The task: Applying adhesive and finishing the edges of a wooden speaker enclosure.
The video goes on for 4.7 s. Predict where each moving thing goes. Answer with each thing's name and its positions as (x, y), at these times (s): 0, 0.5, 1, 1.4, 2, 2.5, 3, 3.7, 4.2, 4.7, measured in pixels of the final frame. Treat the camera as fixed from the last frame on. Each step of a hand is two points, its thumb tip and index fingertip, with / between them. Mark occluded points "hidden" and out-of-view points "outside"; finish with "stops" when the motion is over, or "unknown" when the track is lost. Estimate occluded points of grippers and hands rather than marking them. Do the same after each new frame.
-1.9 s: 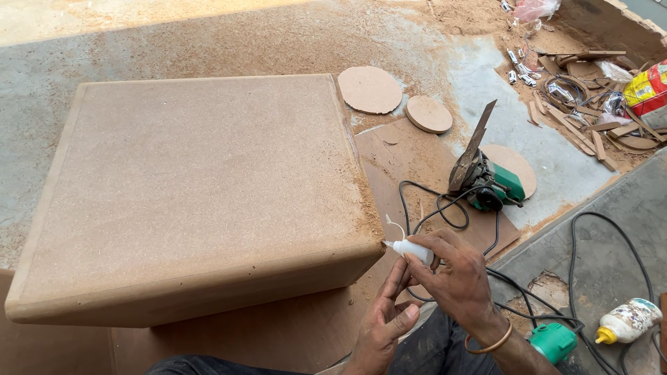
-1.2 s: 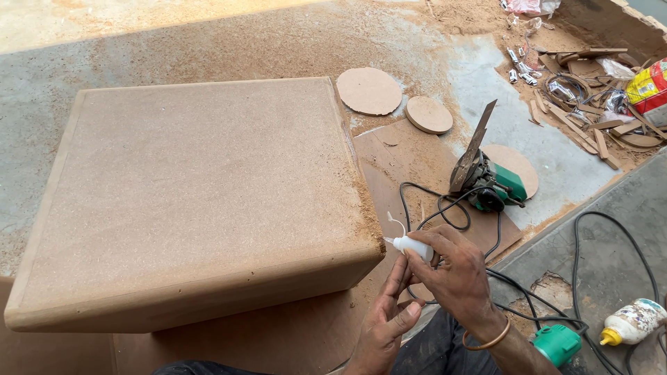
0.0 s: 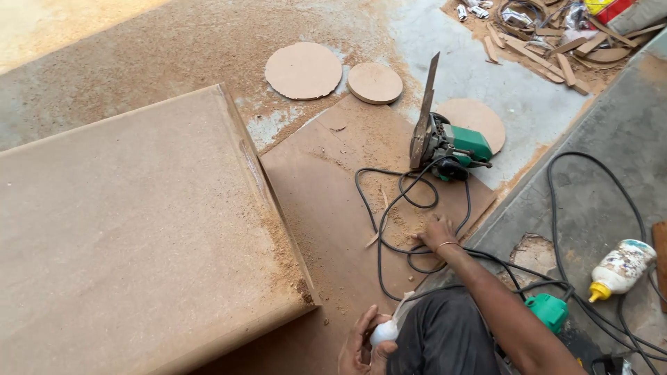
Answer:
small white glue bottle: (384, 333) (307, 338) outside outside (119, 371) (132, 350) outside outside outside outside
left hand: (391, 339)/(370, 309) (312, 349)/(288, 320) outside outside (124, 371)/(86, 372) (142, 348)/(110, 350) outside outside outside outside
right hand: (411, 232)/(428, 215) (385, 228)/(383, 228) (336, 258)/(326, 241) (329, 314)/(312, 265) (403, 229)/(426, 201) (389, 230)/(384, 216) (392, 256)/(394, 243) (327, 305)/(320, 300) (332, 301)/(305, 289) (335, 287)/(290, 259)

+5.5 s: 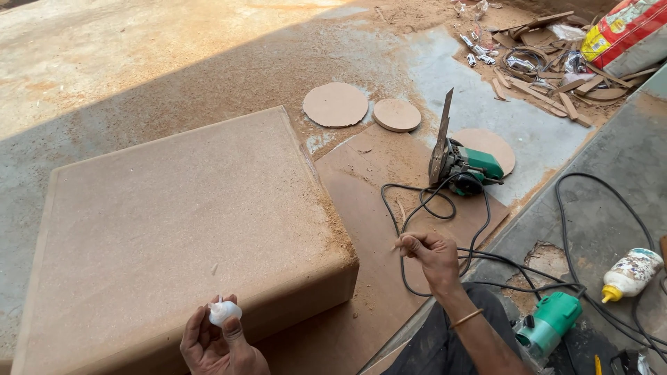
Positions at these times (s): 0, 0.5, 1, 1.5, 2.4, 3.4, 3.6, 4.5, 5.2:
small white glue bottle: (224, 312) (234, 306) (226, 316) (232, 320) (225, 307) (220, 314) (222, 314) (227, 288) (134, 302)
MDF speaker box with rounded edges: (188, 245) (188, 245) (188, 245) (188, 245) (188, 245) (188, 245) (188, 245) (215, 243) (223, 239)
left hand: (233, 314)/(205, 312) (241, 305)/(214, 305) (228, 319)/(203, 316) (239, 316)/(215, 315) (233, 310)/(209, 309) (229, 314)/(204, 313) (230, 313)/(206, 313) (232, 288)/(214, 283) (143, 301)/(106, 304)
right hand: (410, 237)/(404, 238) (381, 262)/(379, 264) (419, 246)/(428, 233) (416, 239)/(416, 241) (353, 197)/(319, 184) (369, 216)/(327, 216) (348, 184)/(338, 174) (284, 118)/(284, 119) (337, 153)/(348, 149)

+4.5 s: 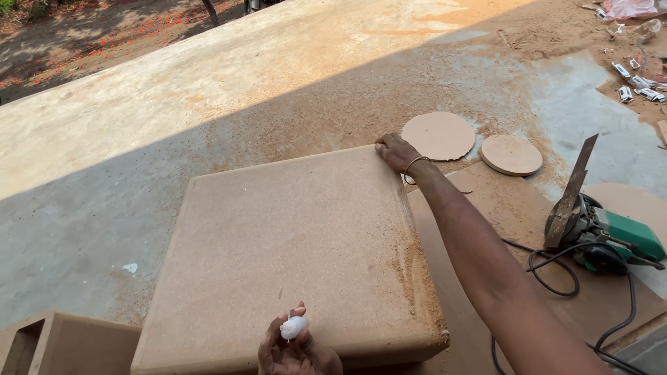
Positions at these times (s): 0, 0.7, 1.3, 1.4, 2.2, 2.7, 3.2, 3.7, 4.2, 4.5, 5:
small white glue bottle: (294, 327) (212, 324) (198, 336) (194, 337) (192, 337) (197, 331) (201, 335) (239, 337) (238, 331) (239, 335) (239, 339)
MDF speaker box with rounded edges: (292, 260) (300, 264) (275, 285) (275, 285) (275, 285) (275, 285) (299, 265) (288, 249) stops
left hand: (299, 328)/(283, 319) (220, 324)/(191, 321) (200, 338)/(171, 339) (195, 339)/(166, 341) (193, 339)/(164, 343) (200, 332)/(170, 339) (205, 334)/(177, 342) (251, 342)/(215, 342) (248, 335)/(213, 337) (246, 338)/(214, 339) (249, 341)/(211, 344)
right hand: (376, 147)/(376, 146) (430, 197)/(443, 190) outside/(266, 317) outside/(255, 352) outside/(271, 345) (463, 258)/(493, 225) (427, 248)/(459, 234) (479, 273)/(484, 285) (482, 339)/(453, 304) (497, 294)/(478, 246) (532, 314)/(541, 318)

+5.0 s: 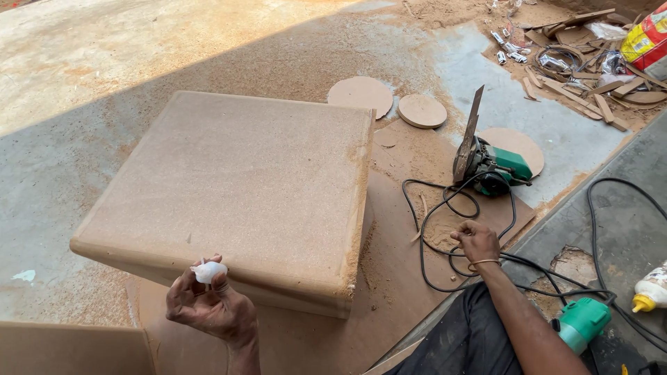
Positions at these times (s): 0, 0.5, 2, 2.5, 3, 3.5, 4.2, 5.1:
small white glue bottle: (210, 272) (201, 273) hidden hidden outside (214, 262) (197, 276) (194, 283)
left hand: (221, 272)/(181, 280) (209, 279)/(192, 274) unknown
right hand: (451, 232)/(457, 234) (481, 217)/(456, 213) (426, 229)/(417, 230) (415, 233)/(420, 233) (413, 245)/(415, 250) (410, 261)/(421, 262) (370, 299)/(387, 279) (335, 296)/(356, 264)

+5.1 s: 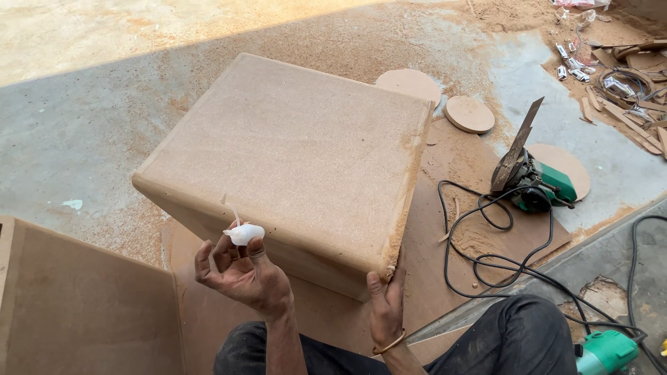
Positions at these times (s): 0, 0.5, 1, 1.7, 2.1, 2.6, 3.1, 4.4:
small white glue bottle: (246, 234) (252, 233) (258, 233) (269, 226) (278, 223) (276, 225) (273, 223) (280, 222)
left hand: (258, 238)/(210, 243) (264, 238)/(215, 243) (267, 239)/(236, 238) (279, 228)/(242, 234) (287, 226)/(247, 228) (285, 229)/(245, 231) (283, 227)/(243, 231) (291, 227)/(248, 229)
right hand: (378, 273)/(399, 247) (366, 287)/(385, 241) (378, 287)/(383, 246) (451, 241)/(449, 242) (445, 214)/(441, 212) (410, 211)/(407, 198) (428, 216)/(417, 184) (441, 196)/(396, 174)

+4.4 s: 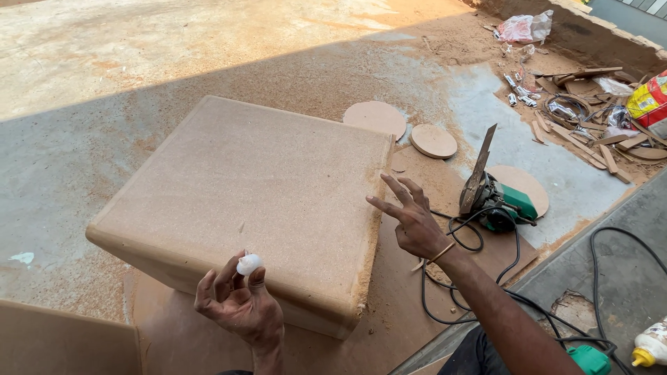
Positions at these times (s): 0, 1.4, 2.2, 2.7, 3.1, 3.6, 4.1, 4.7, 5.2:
small white glue bottle: (249, 264) (404, 244) (397, 229) (399, 215) (402, 208) (430, 265) (416, 298) (431, 322) (443, 320)
left hand: (260, 269)/(214, 273) (434, 296)/(402, 254) (439, 298)/(410, 257) (439, 296)/(413, 257) (439, 296)/(414, 257) (441, 295)/(419, 268) (421, 304)/(419, 290) (435, 328)/(433, 313) (446, 326)/(446, 311)
right hand: (411, 228)/(366, 208) (407, 252)/(402, 232) (407, 233)/(395, 219) (410, 215)/(398, 205) (413, 206)/(402, 198) (428, 274)/(425, 255) (469, 264)/(472, 260) (421, 240)/(439, 222) (435, 265)/(433, 267)

